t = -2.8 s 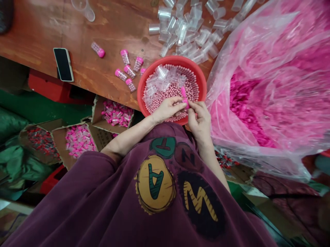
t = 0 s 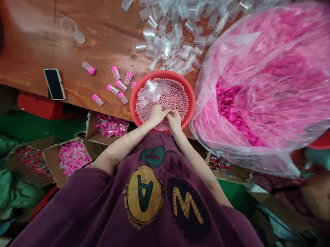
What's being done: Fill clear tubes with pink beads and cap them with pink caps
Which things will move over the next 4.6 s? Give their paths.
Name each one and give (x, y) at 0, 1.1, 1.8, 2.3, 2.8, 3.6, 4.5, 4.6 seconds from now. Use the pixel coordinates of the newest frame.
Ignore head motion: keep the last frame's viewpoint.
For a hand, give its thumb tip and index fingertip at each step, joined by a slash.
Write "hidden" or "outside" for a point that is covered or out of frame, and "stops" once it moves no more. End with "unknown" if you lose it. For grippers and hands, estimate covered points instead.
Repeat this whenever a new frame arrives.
clear bead tube: hidden (173, 112) (173, 110) (170, 115) (173, 116) (171, 120) (114, 101) (114, 100)
pink cap: hidden hidden (180, 110) (174, 114) (176, 114) (173, 116) (116, 98) (115, 97)
left hand: (167, 109)/(164, 110) (174, 115)/(178, 110) (177, 112)/(179, 109) (179, 118)/(176, 117) (181, 110)/(179, 115) (180, 115)/(176, 119) (125, 95)/(127, 100) unknown
right hand: (163, 111)/(166, 111) (216, 110)/(216, 106) (185, 105)/(187, 104) (174, 117)/(172, 111) (177, 114)/(173, 113) (164, 128)/(170, 113) (161, 122)/(161, 118) (158, 124)/(156, 118)

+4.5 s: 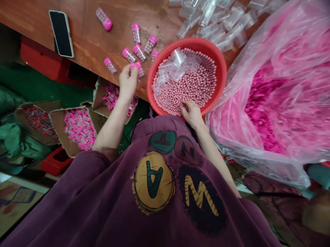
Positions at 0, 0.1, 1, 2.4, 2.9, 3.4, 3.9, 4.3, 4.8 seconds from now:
clear bead tube: (132, 70) (131, 69) (123, 61) stops
pink cap: (135, 67) (133, 66) (119, 57) stops
clear bead tube: hidden hidden hidden (192, 97) (187, 98) (196, 94) (197, 91) (194, 97) (194, 96)
pink cap: hidden hidden hidden hidden (208, 88) (204, 98) (213, 88) (203, 92) (199, 91)
right hand: (176, 107)/(177, 102) (172, 108)/(171, 101) (181, 99)/(182, 103) unknown

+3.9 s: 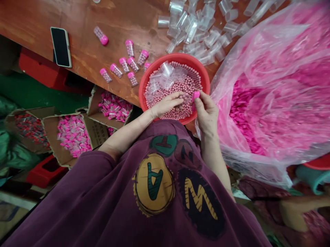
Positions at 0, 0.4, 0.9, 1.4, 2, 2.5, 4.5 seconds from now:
clear bead tube: (184, 98) (182, 103) (181, 102) (182, 105) (179, 110) (177, 108) hidden
pink cap: (196, 95) (189, 99) (185, 98) (186, 101) (182, 107) (181, 105) hidden
left hand: (184, 99)/(188, 97) (184, 99)/(186, 102) (183, 99)/(185, 100) (186, 101)/(186, 101) (186, 105)/(184, 106) (184, 106)/(182, 105) unknown
right hand: (194, 98)/(191, 90) (190, 103)/(185, 93) (187, 100)/(185, 95) (187, 105)/(181, 99) (183, 110)/(177, 107) (178, 109)/(179, 102) (183, 85)/(184, 78)

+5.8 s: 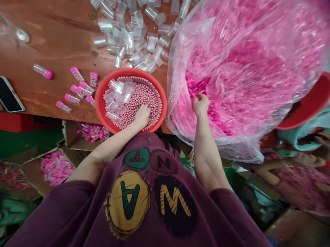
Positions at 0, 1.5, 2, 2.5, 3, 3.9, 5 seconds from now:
clear bead tube: (147, 108) (130, 119) (134, 118) (132, 115) (133, 120) (137, 119) (123, 118)
pink cap: hidden (132, 107) (132, 111) (131, 112) (129, 118) (139, 113) (125, 115)
left hand: (145, 114)/(151, 112) (139, 111)/(142, 110) (140, 112)/(141, 113) (140, 109)/(142, 108) (142, 115)/(143, 112) (139, 110)/(145, 112) (128, 113)/(130, 115)
right hand: (196, 98)/(195, 95) (139, 106)/(140, 103) (142, 110)/(139, 110) (136, 110)/(138, 111) (136, 119)/(138, 117) (136, 123)/(138, 103) (131, 118)/(134, 112)

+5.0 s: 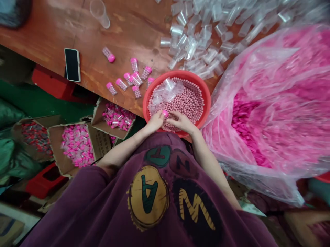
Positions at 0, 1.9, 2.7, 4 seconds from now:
clear bead tube: (162, 116) (115, 84) stops
pink cap: (165, 113) (112, 79) stops
clear bead tube: hidden (184, 110) (186, 112) (184, 124)
pink cap: hidden hidden (195, 111) (192, 122)
left hand: (165, 112)/(166, 114) (190, 114)/(190, 111) (192, 112)/(191, 112) (197, 119)/(191, 122)

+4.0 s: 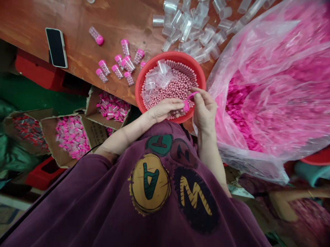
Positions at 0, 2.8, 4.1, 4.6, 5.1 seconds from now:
clear bead tube: (179, 110) (122, 77) stops
pink cap: (186, 106) (120, 72) stops
clear bead tube: hidden (162, 99) (179, 98) (176, 99) (177, 110)
left hand: (191, 103)/(185, 108) (160, 101)/(162, 98) (181, 81)/(184, 94) (176, 92)/(173, 105) (183, 103)/(181, 108)

